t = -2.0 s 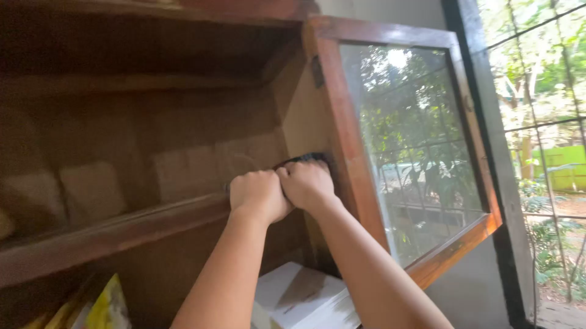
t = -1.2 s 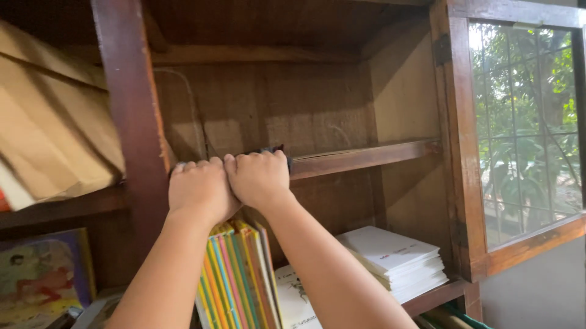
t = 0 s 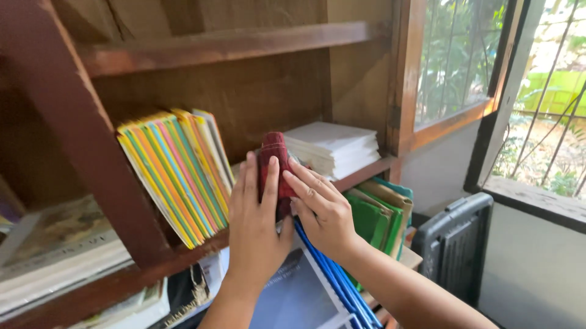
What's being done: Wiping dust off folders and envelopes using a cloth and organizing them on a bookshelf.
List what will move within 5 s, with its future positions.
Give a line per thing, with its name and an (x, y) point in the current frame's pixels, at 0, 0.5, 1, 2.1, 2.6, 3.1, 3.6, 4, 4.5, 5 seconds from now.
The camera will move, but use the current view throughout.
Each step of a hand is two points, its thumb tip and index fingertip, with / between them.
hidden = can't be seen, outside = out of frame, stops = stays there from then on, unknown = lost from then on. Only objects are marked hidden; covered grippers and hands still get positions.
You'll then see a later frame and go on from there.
dark red and grey cloth: (276, 169) (342, 204) (360, 216) (377, 226) (364, 241) (341, 244) (349, 252) (371, 268) (435, 273) (425, 268)
green envelope with white MOVS label: (368, 224) (368, 224) (368, 224) (368, 224) (355, 222) (350, 221) (349, 226) (366, 239) (404, 248) (403, 240)
left hand: (288, 217)/(275, 162) (360, 237)/(336, 196) (376, 261)/(342, 216) (381, 271)/(346, 228) (362, 254)/(332, 232) (349, 247)/(331, 238) (345, 241)/(329, 236) (344, 242)/(335, 231) (346, 239)/(319, 220) (344, 233)/(346, 187)
right hand: (294, 200)/(286, 176) (360, 228)/(350, 210) (374, 237)/(365, 221) (376, 234)/(380, 220) (359, 235)/(379, 217) (344, 224)/(367, 218) (351, 237)/(364, 223) (374, 251)/(379, 233) (430, 250)/(437, 229) (425, 252)/(426, 225)

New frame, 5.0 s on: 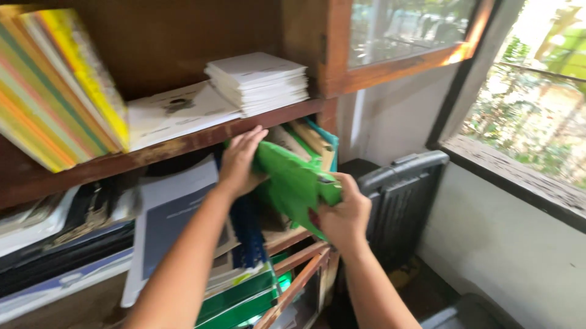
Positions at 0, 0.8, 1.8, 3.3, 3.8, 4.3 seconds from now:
dark red and grey cloth: (315, 218) (349, 221) (387, 215) (320, 198) (254, 196) (229, 191)
green envelope with white MOVS label: (288, 187) (349, 182) (374, 181) (249, 207) (57, 218) (13, 205)
left hand: (263, 178)/(266, 131) (277, 181)/(274, 147) (286, 186)/(271, 161) (193, 194)/(144, 159) (144, 200)/(98, 164) (137, 202)/(108, 174)
right hand: (322, 202)/(325, 176) (352, 205)/(352, 175) (384, 200)/(384, 172) (317, 166)/(314, 146) (251, 166)/(249, 147) (222, 164)/(228, 140)

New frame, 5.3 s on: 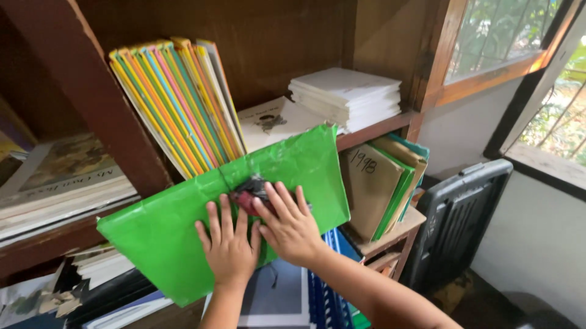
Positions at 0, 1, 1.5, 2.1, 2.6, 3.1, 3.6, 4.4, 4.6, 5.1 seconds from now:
dark red and grey cloth: (252, 195) (247, 202) (236, 188) (200, 207) (206, 152) (204, 225) (268, 214) (315, 172) (265, 222) (271, 199)
green envelope with white MOVS label: (233, 210) (225, 205) (221, 204) (238, 207) (248, 209) (240, 204) stops
left hand: (257, 224)/(241, 203) (254, 241)/(231, 205) (248, 244)/(230, 209) (201, 249)/(178, 222) (164, 262)/(130, 246) (196, 252)/(155, 238) (211, 244)/(175, 222) (261, 188)/(248, 163) (258, 176)/(246, 160) (258, 181)/(247, 159)
right hand: (259, 227)/(255, 199) (249, 248)/(244, 212) (234, 240)/(226, 207) (211, 252)/(194, 226) (198, 200)/(189, 166) (245, 235)/(210, 232) (282, 228)/(259, 221) (307, 196)/(317, 171) (280, 243)/(259, 230) (267, 220)/(259, 194)

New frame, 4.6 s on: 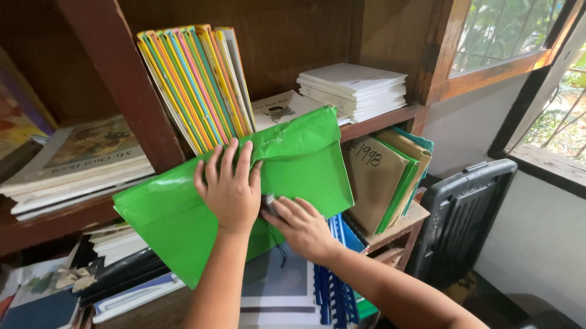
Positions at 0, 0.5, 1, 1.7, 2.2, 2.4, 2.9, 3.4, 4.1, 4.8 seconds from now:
dark red and grey cloth: (269, 205) (276, 184) (324, 175) (337, 128) (336, 136) (337, 151) (336, 155) (282, 181) (125, 223) (145, 233)
green envelope with white MOVS label: (245, 192) (245, 188) (242, 191) (236, 193) (236, 190) (231, 189) (228, 193) (238, 196) (254, 190) (249, 190)
left hand: (264, 159)/(253, 141) (263, 162)/(254, 141) (288, 182)/(298, 150) (318, 185)/(308, 153) (316, 186)/(307, 155) (315, 188)/(306, 156) (316, 189)/(306, 159) (288, 201)/(276, 169) (135, 224)/(110, 216) (143, 222)/(134, 218)
right hand: (283, 226)/(263, 213) (271, 205)/(264, 178) (317, 195)/(319, 173) (334, 147)/(333, 123) (327, 155)/(332, 127) (329, 165)/(332, 142) (330, 175)/(334, 143) (286, 205)/(280, 176) (197, 212)/(184, 175) (194, 214)/(179, 175)

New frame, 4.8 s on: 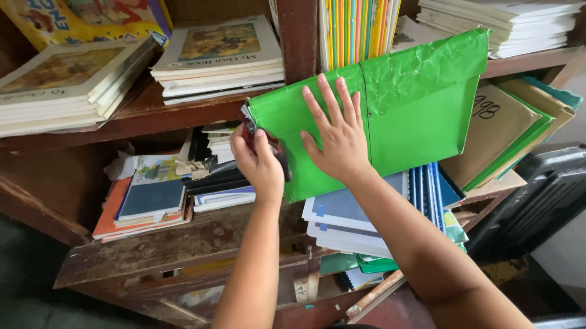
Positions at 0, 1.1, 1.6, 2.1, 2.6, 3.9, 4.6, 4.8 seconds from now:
dark red and grey cloth: (261, 142) (285, 186) (287, 185) (267, 152) (273, 143) (366, 103) (410, 209) (406, 206)
green envelope with white MOVS label: (366, 117) (365, 120) (362, 123) (361, 120) (351, 116) (367, 135) (373, 172) (366, 177)
left hand: (261, 131)/(253, 127) (274, 172)/(279, 176) (276, 174)/(273, 169) (244, 142)/(252, 144) (279, 140)/(266, 135) (358, 130)/(352, 76) (384, 195)/(398, 177) (397, 216)/(394, 193)
right hand: (303, 134)/(302, 89) (305, 137)/(305, 94) (305, 141)/(305, 97) (304, 146)/(299, 101) (334, 138)/(325, 130) (406, 117)/(411, 67) (424, 181)/(429, 164) (434, 215)/(427, 183)

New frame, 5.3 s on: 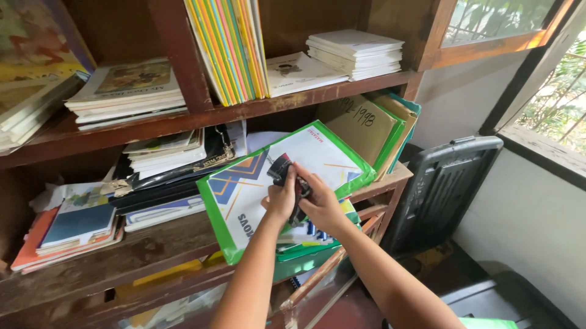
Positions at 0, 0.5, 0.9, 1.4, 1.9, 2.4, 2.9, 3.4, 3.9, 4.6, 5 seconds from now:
dark red and grey cloth: (286, 178) (325, 180) (311, 143) (316, 149) (332, 150) (308, 143) (266, 157) (235, 172) (254, 169) (284, 169) (333, 157)
left hand: (295, 165)/(292, 187) (305, 170)/(294, 168) (293, 166)/(291, 165) (278, 182)/(275, 170) (276, 186)/(268, 169) (275, 190)/(268, 171) (275, 194)/(265, 174) (227, 193)/(223, 190) (207, 189)/(203, 190) (280, 191)/(264, 181) (307, 184)/(292, 176)
right hand: (302, 205)/(295, 165) (303, 197)/(295, 182) (314, 166)/(312, 146) (316, 168)/(314, 149) (329, 171)/(331, 150) (308, 161)/(306, 146) (265, 174)/(264, 162) (237, 191)/(239, 177) (255, 190)/(253, 170) (286, 190)/(285, 173) (331, 173)/(332, 156)

